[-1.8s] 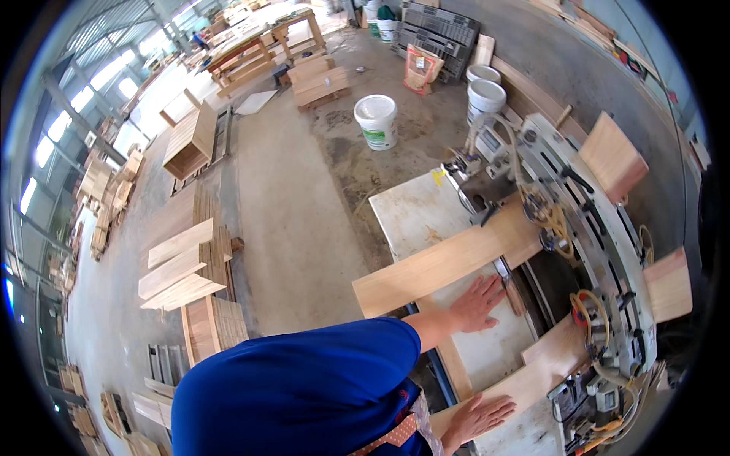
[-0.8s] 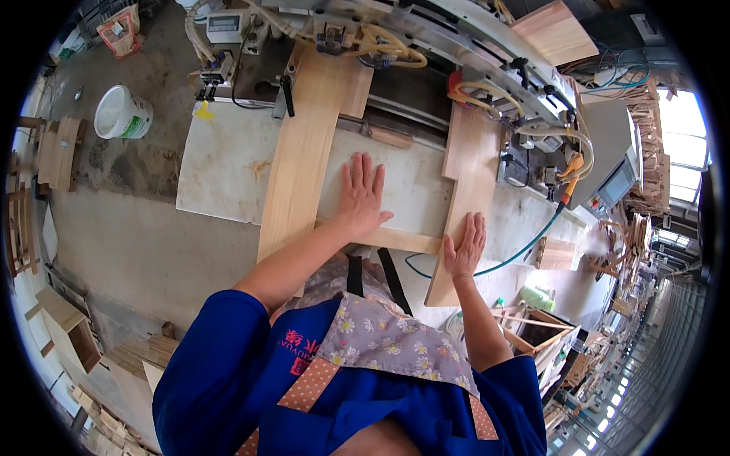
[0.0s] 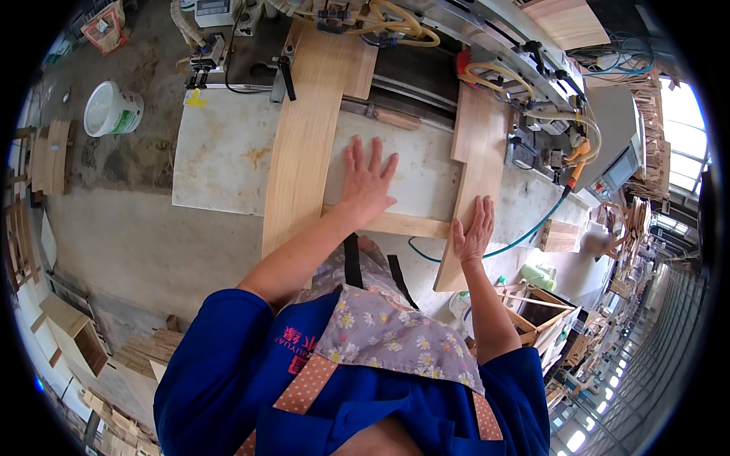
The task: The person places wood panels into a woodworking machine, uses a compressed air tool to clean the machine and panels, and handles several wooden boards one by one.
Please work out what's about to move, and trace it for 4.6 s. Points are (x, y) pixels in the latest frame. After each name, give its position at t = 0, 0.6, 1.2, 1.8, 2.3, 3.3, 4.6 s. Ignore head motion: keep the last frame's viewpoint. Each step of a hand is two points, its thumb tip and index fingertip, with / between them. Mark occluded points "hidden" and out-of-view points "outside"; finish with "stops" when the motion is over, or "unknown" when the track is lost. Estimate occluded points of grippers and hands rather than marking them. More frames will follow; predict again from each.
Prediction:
wooden-handled chisel: (382, 114) (382, 114) (382, 114) (382, 114) (382, 114) (387, 185) (380, 167)
left hand: (392, 198)/(395, 155) (390, 192)/(394, 153) (372, 189)/(358, 147) (364, 186)/(358, 149) (329, 152)/(302, 113) stops

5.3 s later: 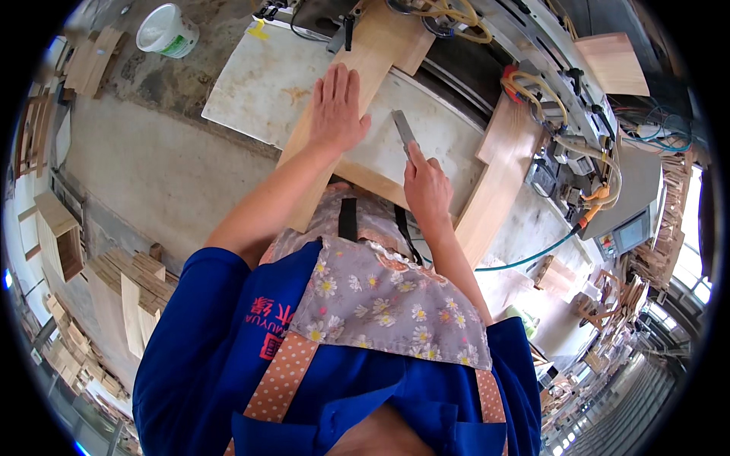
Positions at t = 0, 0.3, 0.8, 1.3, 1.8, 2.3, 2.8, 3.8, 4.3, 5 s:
wooden-handled chisel: (408, 141) (408, 135) (414, 156) (416, 129) (419, 135) stops
narrow reddish wood strip: hidden hidden hidden outside outside outside outside (619, 43) outside outside
left hand: (366, 114)/(353, 73) (365, 115)/(351, 73) (341, 100)/(323, 79) (319, 113)/(301, 93) (273, 67)/(271, 66) (233, 8)/(237, 17) outside/(244, 8) unknown
right hand: (412, 165)/(413, 144) (409, 162)/(410, 141) (419, 178)/(423, 155) (426, 155)/(438, 137) outside outside outside unknown

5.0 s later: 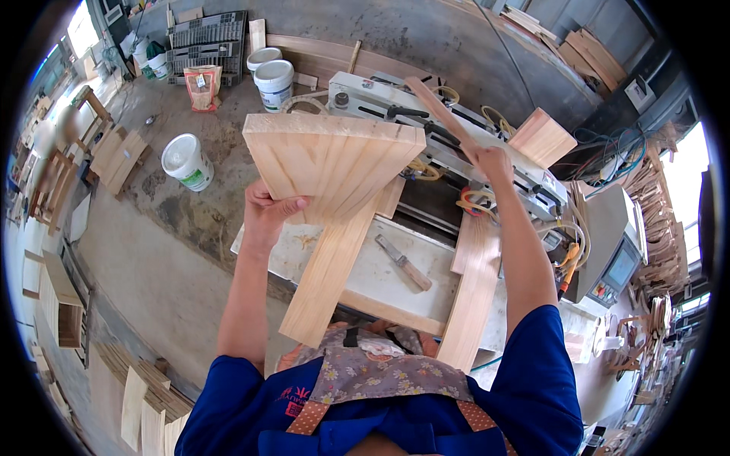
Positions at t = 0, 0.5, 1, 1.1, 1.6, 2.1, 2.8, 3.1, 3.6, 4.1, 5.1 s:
short dovetailed wood panel: (331, 165) (372, 190) (370, 173) (376, 180) (376, 183) (374, 183) (383, 191) (387, 200) (403, 209) (406, 211) (458, 223)
narrow reddish wood strip: (447, 120) (460, 136) stops
left hand: (306, 200)/(302, 186) (315, 198)/(317, 176) (326, 152)/(338, 136) (340, 153)/(345, 137) (337, 148)/(339, 125) (337, 153)/(342, 139) (344, 161)/(356, 155) (350, 167)/(367, 169) (362, 179)/(377, 182) (367, 181)/(381, 184) (396, 256)/(398, 233)
right hand: (478, 150)/(482, 159) (464, 146)/(402, 172) (441, 203)/(416, 159) (454, 202)/(420, 164) (463, 215)/(420, 197) (450, 233)/(417, 207) (457, 236)/(413, 219) (460, 239)/(417, 218) (449, 251)/(459, 211) (464, 256)/(462, 226) (442, 291)/(440, 278)

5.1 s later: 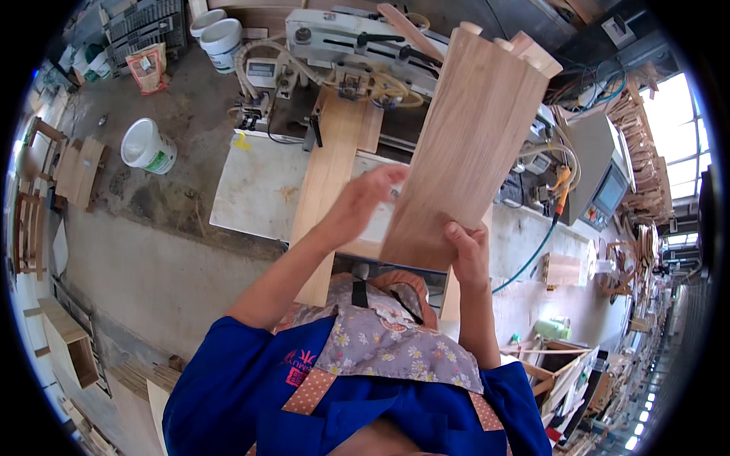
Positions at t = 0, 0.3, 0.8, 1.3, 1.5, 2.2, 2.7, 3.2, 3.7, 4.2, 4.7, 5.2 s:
long pale wooden board: (325, 182) (331, 191) (311, 222) (383, 238) (445, 225) (522, 297) (537, 283) (543, 282) stops
short dovetailed wood panel: (465, 148) (477, 193) (540, 220) (539, 247) (523, 248) (575, 292) (571, 275) (576, 271) stops
narrow pale wood strip: (371, 128) (371, 128) (371, 128) (371, 128) (371, 128) (371, 128) (371, 128) (371, 128) (381, 143) (409, 175) stops
left hand: (393, 194)/(390, 168) (353, 209)/(330, 169) (317, 277)/(303, 232) (371, 374)/(373, 315) (432, 321)/(438, 278) (503, 282)/(494, 294) (469, 304)/(466, 305) (448, 290)/(443, 281) (390, 193)/(393, 161) (398, 234)/(405, 209) (517, 42)/(512, 9) (517, 50)/(504, 37)
right hand: (449, 224)/(443, 210) (474, 239)/(470, 226) (518, 255)/(506, 240) (503, 273)/(489, 261) (491, 274)/(475, 262) (551, 289)/(545, 282) (557, 275)/(552, 272) (560, 284)/(561, 284) (502, 259)/(499, 252) (499, 256)/(497, 250) (524, 212)/(531, 223) (527, 215)/(535, 216)

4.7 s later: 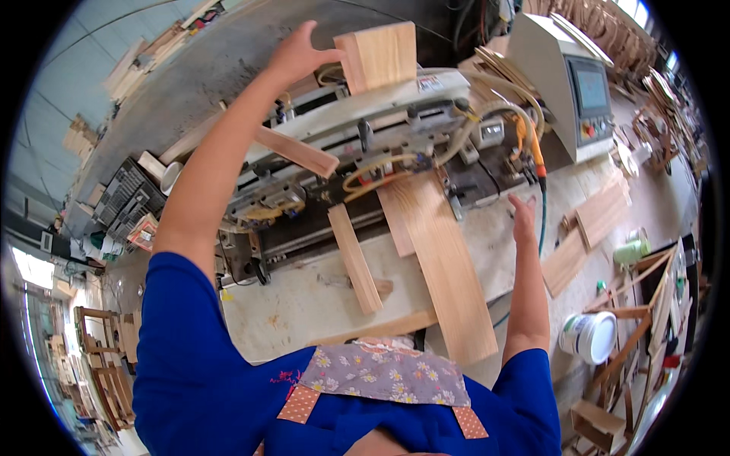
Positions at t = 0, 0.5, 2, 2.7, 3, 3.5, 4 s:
short dovetailed wood panel: (384, 57) (384, 57) (377, 69) (411, 5) (480, 14) (495, 56) (364, 192)
narrow reddish wood strip: (349, 63) (350, 70) (327, 50) (304, 56) (376, 88) (410, 91) (355, 107)
left hand: (340, 54)/(313, 24) (363, 51)/(344, 50) (321, 2)/outside (222, 45)/(225, 55) (310, 80)/(312, 87) (377, 82)/(365, 79) (325, 229)/(338, 186)
right hand: (510, 195)/(530, 195) (522, 189)/(531, 182) (388, 66)/(407, 44) outside (536, 12)/(542, 9) (546, 99)/(555, 80) (465, 244)/(483, 225)

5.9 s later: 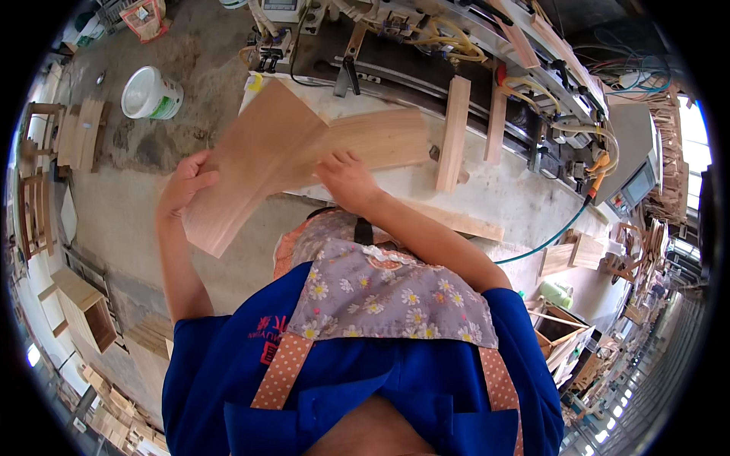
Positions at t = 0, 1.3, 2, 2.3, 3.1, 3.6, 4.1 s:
long pale wooden board: (342, 148) (182, 201) stops
short dovetailed wood panel: (251, 165) (326, 157) (318, 158) (317, 159) (317, 158) (317, 158) (307, 158)
orange air blow gun: (599, 172) (600, 169) (651, 184) (544, 195) (543, 215) (541, 208) (491, 203)
left hand: (218, 176)/(224, 159) (360, 146)/(355, 111) stops
right hand: (328, 178)/(326, 172) (575, 173)/(590, 187) (652, 211)/(641, 177) (542, 202)/(519, 192) (523, 221)/(517, 227) (522, 218)/(518, 225) (481, 219)/(485, 224)

